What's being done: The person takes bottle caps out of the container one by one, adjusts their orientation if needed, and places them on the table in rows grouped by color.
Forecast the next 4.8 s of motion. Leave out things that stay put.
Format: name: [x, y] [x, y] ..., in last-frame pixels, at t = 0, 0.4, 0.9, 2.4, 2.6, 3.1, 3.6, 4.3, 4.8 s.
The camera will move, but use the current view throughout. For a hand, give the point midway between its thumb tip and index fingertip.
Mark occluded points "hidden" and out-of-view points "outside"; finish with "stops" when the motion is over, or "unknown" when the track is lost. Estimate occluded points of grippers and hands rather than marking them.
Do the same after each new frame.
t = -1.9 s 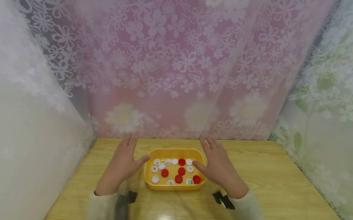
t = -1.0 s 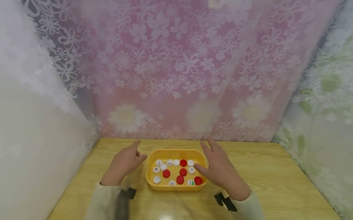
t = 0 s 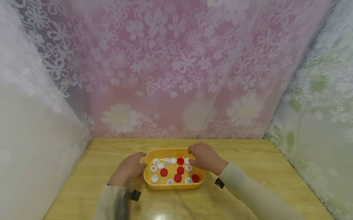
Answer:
white cap with gray code: [189, 168] [189, 168] [189, 168] hidden hidden hidden [193, 143] [196, 154] [180, 162]
left hand: [151, 159] [155, 158] [156, 158] [157, 166] [158, 169] [158, 169] [159, 168] stops
right hand: [193, 158] [195, 155] [196, 165] [195, 165] [195, 165] [192, 161] [196, 145] [199, 156] [184, 163]

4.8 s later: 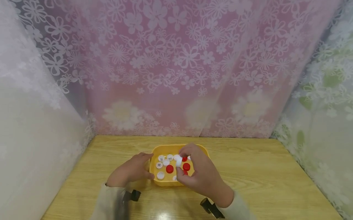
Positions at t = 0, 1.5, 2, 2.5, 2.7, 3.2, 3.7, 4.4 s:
white cap with gray code: [179, 161] [155, 205] stops
right hand: [183, 162] [161, 205] [160, 204] [162, 205] [162, 205] [161, 206] [184, 165] [197, 174]

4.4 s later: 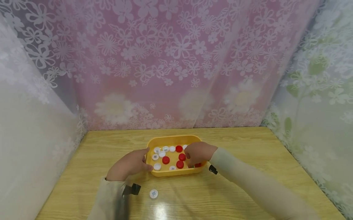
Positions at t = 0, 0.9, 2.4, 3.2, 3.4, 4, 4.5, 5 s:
white cap with green stripe: hidden [183, 149] [167, 181] [164, 192] [163, 192] [163, 193] stops
right hand: [193, 164] [186, 152] [168, 182] [168, 192] [167, 192] [167, 195] [168, 181] [190, 139]

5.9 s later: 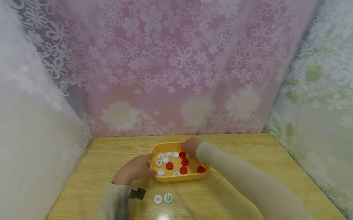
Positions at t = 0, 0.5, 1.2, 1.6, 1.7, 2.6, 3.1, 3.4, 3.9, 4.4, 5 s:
plain white cap: hidden hidden [170, 149] [179, 158] [182, 157] [182, 189] [176, 199] [176, 197] [176, 197] [177, 197] [179, 196]
right hand: [193, 154] [192, 158] [175, 151] [182, 158] [184, 158] [183, 191] [182, 196] [182, 195] [180, 194] [179, 194] [177, 169]

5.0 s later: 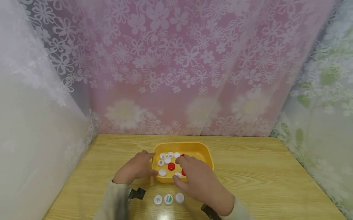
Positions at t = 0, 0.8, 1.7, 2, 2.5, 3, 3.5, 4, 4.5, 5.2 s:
white cap with green lettering: [176, 155] [176, 155] hidden hidden hidden [170, 153] [185, 161] [190, 169] [189, 179] [189, 195]
right hand: [179, 171] [184, 155] [183, 155] [179, 158] [175, 160] [170, 157] [182, 163] [190, 171] [190, 182] [194, 193]

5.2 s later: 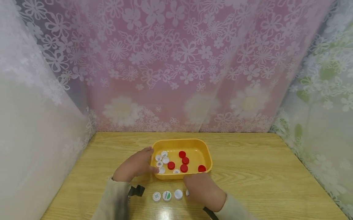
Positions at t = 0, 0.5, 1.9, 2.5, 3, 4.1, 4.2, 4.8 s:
right hand: [193, 190] [192, 192] [192, 190] [192, 192] [193, 179] [182, 149] [180, 150] unknown

